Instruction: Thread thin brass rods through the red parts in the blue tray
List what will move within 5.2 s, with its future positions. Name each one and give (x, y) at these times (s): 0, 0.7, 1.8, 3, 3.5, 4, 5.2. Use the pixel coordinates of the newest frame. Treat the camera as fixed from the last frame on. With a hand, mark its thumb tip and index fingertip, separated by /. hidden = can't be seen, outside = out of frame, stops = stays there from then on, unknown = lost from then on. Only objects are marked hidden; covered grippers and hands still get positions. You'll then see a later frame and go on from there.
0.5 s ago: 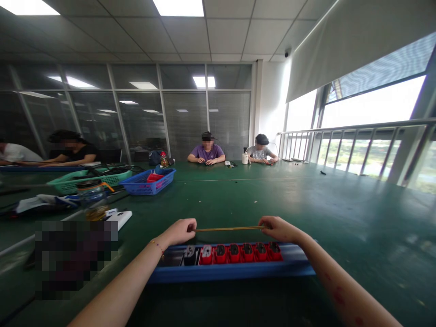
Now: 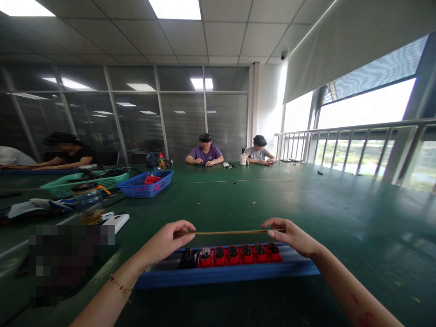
thin brass rod: (230, 232) (232, 245) (235, 242) (227, 233) stops
thin brass rod: (230, 233) (231, 246) (240, 248) (233, 247) (226, 224) (231, 233) (227, 232)
thin brass rod: (230, 233) (233, 248) (237, 251) (237, 251) (237, 251) (237, 251) (242, 219)
left hand: (194, 235)/(196, 232) (193, 246)/(188, 250) (194, 247)/(189, 251) (183, 247)/(182, 251) (181, 225)/(181, 227) (197, 236)/(198, 233) (189, 236)/(192, 236)
right hand: (268, 233)/(263, 229) (271, 245)/(272, 243) (277, 234)/(281, 244) (270, 231)/(261, 232) (273, 225)/(265, 223) (274, 224)/(271, 226) (289, 213)/(288, 223)

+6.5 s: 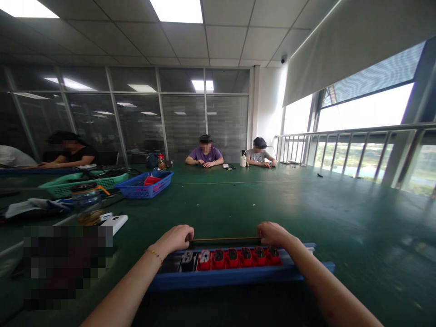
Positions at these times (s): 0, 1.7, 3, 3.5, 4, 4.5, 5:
thin brass rod: (227, 239) (236, 250) (230, 252) (225, 251) (228, 249) (227, 234) (224, 236)
thin brass rod: (227, 239) (230, 253) (230, 253) (230, 253) (230, 253) (237, 253) (236, 253)
right hand: (265, 240)/(260, 238) (273, 232)/(271, 236) (266, 228)/(264, 228) (279, 253)/(278, 252) (279, 243)/(280, 250) (269, 226)/(272, 235) (264, 238)/(265, 234)

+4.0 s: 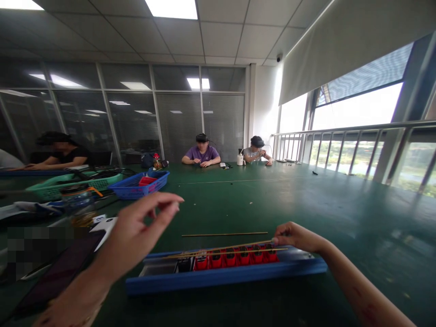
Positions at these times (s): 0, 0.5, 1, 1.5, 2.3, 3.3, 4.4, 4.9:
thin brass rod: (225, 234) (225, 234) (225, 234) (225, 234) (227, 235) (228, 244) (231, 249) (231, 247)
thin brass rod: (225, 248) (224, 232) (222, 235) (224, 234) (227, 234) (228, 244) (231, 249) (229, 250)
thin brass rod: (225, 253) (234, 252) (233, 251) (223, 227) (227, 234) (228, 245) (231, 250) (228, 251)
right hand: (275, 241)/(277, 247) (266, 224)/(269, 232) (261, 235)/(262, 231) (260, 234)/(263, 233) (265, 236)/(257, 235) (266, 242)/(265, 241) (267, 241)/(265, 246) (267, 236)/(274, 244)

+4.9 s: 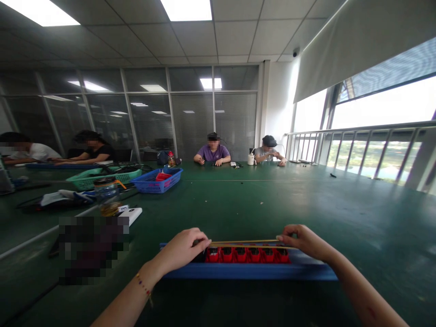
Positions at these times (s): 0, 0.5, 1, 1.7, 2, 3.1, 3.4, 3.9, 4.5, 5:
thin brass rod: (245, 241) (242, 225) (236, 227) (238, 230) (238, 230) (238, 230) (238, 230) (238, 230) (239, 232) (243, 231)
thin brass rod: (245, 245) (245, 245) (244, 244) (245, 228) (238, 233) stops
thin brass rod: (245, 246) (245, 246) (245, 246) (245, 246) (245, 246) (246, 244) (249, 240) (236, 230) stops
left hand: (210, 240)/(210, 247) (196, 228)/(198, 221) (205, 244)/(207, 245) (205, 224)/(202, 227) (205, 225)/(203, 227) (212, 244)/(208, 250) (204, 230)/(203, 235) (206, 233)/(204, 234) (198, 233)/(206, 232) (208, 232)/(207, 233)
right hand: (279, 236)/(286, 245) (282, 220)/(290, 229) (273, 229)/(267, 231) (274, 231)/(263, 230) (275, 231)/(265, 229) (272, 232)/(265, 233) (273, 233)/(265, 233) (268, 234)/(265, 231) (274, 234)/(266, 233) (274, 237)/(271, 235)

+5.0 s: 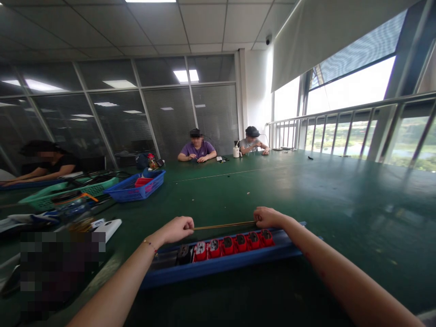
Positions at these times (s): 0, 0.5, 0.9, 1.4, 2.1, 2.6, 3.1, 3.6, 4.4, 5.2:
thin brass rod: (223, 225) (219, 217) (221, 217) (221, 223) (222, 234) (226, 238) (222, 240) (223, 238) (229, 222) (220, 226)
thin brass rod: (223, 225) (220, 217) (225, 217) (224, 224) (225, 234) (228, 239) (223, 240) (226, 240) (224, 240) (230, 237)
thin brass rod: (223, 225) (221, 217) (226, 218) (225, 224) (226, 235) (229, 240) (223, 241) stops
left hand: (194, 230)/(194, 232) (183, 226)/(188, 225) (183, 230)/(190, 227) (190, 232)/(195, 231) (188, 237)/(188, 239) (192, 245)/(195, 245) (188, 248)/(190, 247) (190, 247)/(192, 249) (179, 230)/(182, 228) (192, 244)/(188, 248)
right hand: (260, 223)/(257, 222) (257, 202)/(256, 212) (270, 189)/(260, 204) (258, 205)/(265, 216) (262, 223)/(258, 222) (265, 236)/(261, 232) (260, 235)/(254, 233) (263, 230)/(260, 231) (270, 209)/(265, 211) (255, 222)/(253, 222)

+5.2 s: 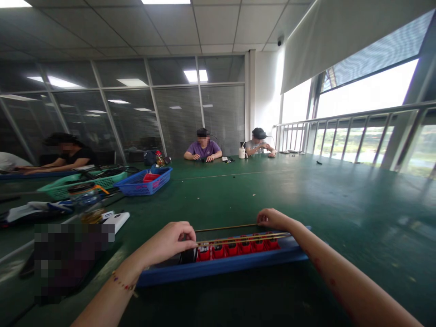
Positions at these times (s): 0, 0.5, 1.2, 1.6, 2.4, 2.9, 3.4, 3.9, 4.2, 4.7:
thin brass rod: (226, 227) (230, 227) (230, 227) (230, 227) (230, 227) (229, 227) (229, 227) (229, 213) (232, 216) (231, 217)
thin brass rod: (237, 238) (231, 224) (230, 226) (230, 226) (230, 226) (229, 227) (229, 227) (229, 214) (232, 216) (231, 218)
thin brass rod: (232, 242) (232, 242) (227, 243) (237, 226) (228, 226) (229, 227) (229, 227) (229, 214) (232, 217) (231, 219)
left hand: (199, 243)/(194, 247) (199, 223)/(195, 225) (205, 231)/(203, 230) (204, 230)/(203, 231) (198, 223)/(197, 224) (200, 232)/(200, 232) (195, 234)/(199, 234) (200, 222)/(200, 224) (203, 220)/(200, 226) (205, 217)/(202, 229)
right hand: (261, 225)/(259, 225) (274, 205)/(272, 212) (282, 242)/(280, 235) (283, 209)/(281, 217) (262, 224)/(264, 224) (263, 221)/(259, 223) (262, 223)/(258, 224) (261, 213)/(257, 212) (255, 214)/(254, 211) (255, 207)/(260, 219)

